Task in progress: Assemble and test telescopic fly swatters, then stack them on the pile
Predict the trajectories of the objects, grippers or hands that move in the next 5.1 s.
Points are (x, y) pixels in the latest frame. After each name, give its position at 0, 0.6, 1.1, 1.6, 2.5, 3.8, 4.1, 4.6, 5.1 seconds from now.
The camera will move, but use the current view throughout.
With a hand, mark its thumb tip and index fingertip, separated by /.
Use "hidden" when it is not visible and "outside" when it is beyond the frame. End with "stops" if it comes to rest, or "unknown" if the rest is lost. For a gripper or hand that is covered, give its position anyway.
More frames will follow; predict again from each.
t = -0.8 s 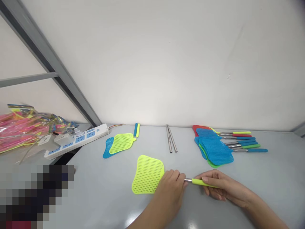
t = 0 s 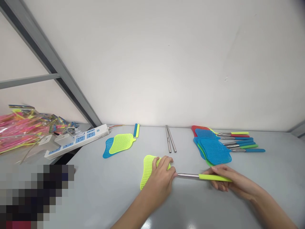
neon yellow telescopic fly swatter: (183, 175) (188, 175) (190, 176) (186, 171) (189, 172) stops
left hand: (173, 172)/(174, 178) (177, 174)/(180, 179) (180, 176)/(182, 179) (180, 172)/(178, 175) (179, 174)/(181, 178) (177, 172)/(182, 175) (177, 172)/(183, 177) (178, 172)/(181, 177) (176, 172)/(178, 177)
right hand: (213, 166)/(204, 174) (204, 169)/(195, 168) (185, 173)/(187, 183) (179, 166)/(185, 176) (181, 167)/(188, 180) (181, 166)/(187, 179) (182, 168)/(190, 180) stops

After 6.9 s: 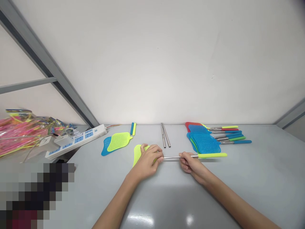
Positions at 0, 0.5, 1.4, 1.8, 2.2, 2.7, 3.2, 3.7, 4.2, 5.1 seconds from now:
neon yellow telescopic fly swatter: (178, 157) (179, 156) (181, 156) (182, 155) (181, 155) (183, 154) (184, 154) (183, 154) (183, 155) (184, 157)
right hand: (180, 155)/(186, 162) (183, 153)/(189, 160) (183, 153)/(190, 160) (185, 152)/(191, 158) (186, 152)/(191, 157) (188, 152)/(195, 157) (190, 151)/(196, 156) (189, 151)/(196, 157) (190, 151)/(195, 159) (187, 153)/(190, 163)

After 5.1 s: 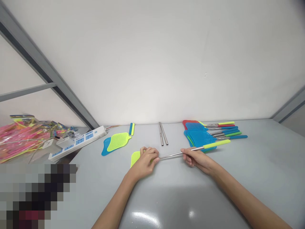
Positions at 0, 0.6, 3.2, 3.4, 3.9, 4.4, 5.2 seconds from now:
neon yellow telescopic fly swatter: (180, 153) (180, 151) (181, 150) (183, 149) (172, 153) (171, 150) (168, 148)
left hand: (158, 158)/(157, 163) (157, 150)/(159, 152) (174, 162)/(178, 158) (185, 158)/(185, 148) (179, 156)/(178, 159) (175, 151)/(174, 156) (168, 148)/(167, 153)
right hand: (183, 149)/(185, 159) (184, 148)/(185, 156) (185, 145)/(186, 155) (186, 143)/(185, 155) (180, 150)/(186, 159) (180, 148)/(188, 157) (182, 146)/(188, 155)

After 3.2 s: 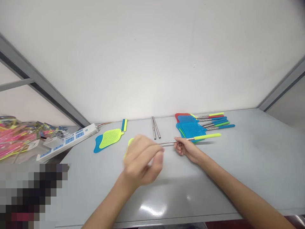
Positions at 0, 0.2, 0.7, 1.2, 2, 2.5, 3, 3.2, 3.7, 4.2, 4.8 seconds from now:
neon yellow telescopic fly swatter: (173, 142) (174, 141) (163, 146) (162, 144) (159, 141) (158, 139) (157, 139) (157, 138) (157, 136) (157, 140) (151, 143)
left hand: (160, 153)/(164, 149) (175, 150)/(175, 141) (170, 148)/(169, 151) (166, 144)/(166, 149) (159, 142)/(159, 147) (154, 140)/(154, 146) (152, 139)/(151, 145) (151, 138)/(150, 144) (147, 137)/(146, 143) (155, 140)/(153, 144) (160, 144)/(159, 145)
right hand: (176, 138)/(176, 147) (177, 135)/(176, 147) (171, 142)/(177, 151) (171, 140)/(178, 148) (172, 138)/(179, 146) (174, 137)/(181, 144) (177, 136)/(183, 142) (177, 135)/(185, 142) (182, 132)/(189, 139) (181, 133)/(188, 140) (176, 137)/(182, 146)

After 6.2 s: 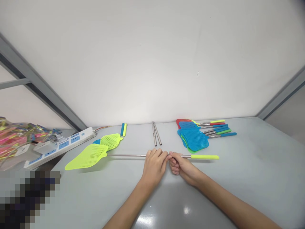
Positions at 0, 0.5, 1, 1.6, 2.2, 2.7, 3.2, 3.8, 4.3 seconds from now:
neon yellow telescopic fly swatter: (145, 156) (141, 158) (139, 157) (138, 156) (137, 155) (137, 156) (138, 155) (140, 153) (141, 153)
left hand: (168, 157)/(166, 162) (168, 157)/(165, 163) (166, 156)/(164, 162) (165, 155)/(161, 161) (162, 154)/(158, 161) (160, 153)/(156, 160) (156, 151)/(152, 160) (153, 150)/(149, 159) (152, 150)/(148, 159)
right hand: (171, 153)/(176, 163) (171, 153)/(178, 163) (172, 153)/(180, 163) (172, 152)/(181, 161) (173, 152)/(183, 161) (175, 151)/(185, 160) (178, 149)/(188, 158) (180, 147)/(191, 156) (181, 147)/(192, 155)

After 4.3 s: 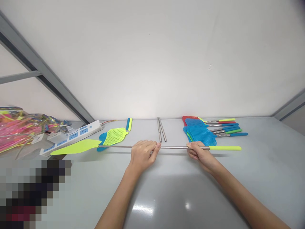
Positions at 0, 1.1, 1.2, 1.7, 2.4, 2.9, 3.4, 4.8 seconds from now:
neon yellow telescopic fly swatter: (146, 147) (143, 143) (142, 143) (139, 142) (133, 151) (133, 149) (132, 148) (128, 145)
left hand: (158, 145)/(153, 153) (150, 141)/(146, 150) (149, 141)/(145, 150) (152, 140)/(145, 149) (170, 153)/(168, 155) (166, 152)/(160, 155) (165, 150)/(159, 154) (157, 145)/(153, 147)
right hand: (187, 143)/(199, 153) (192, 140)/(205, 150) (193, 140)/(205, 149) (190, 140)/(197, 150) (180, 148)/(188, 160) (183, 147)/(194, 157) (184, 145)/(193, 155) (195, 136)/(204, 146)

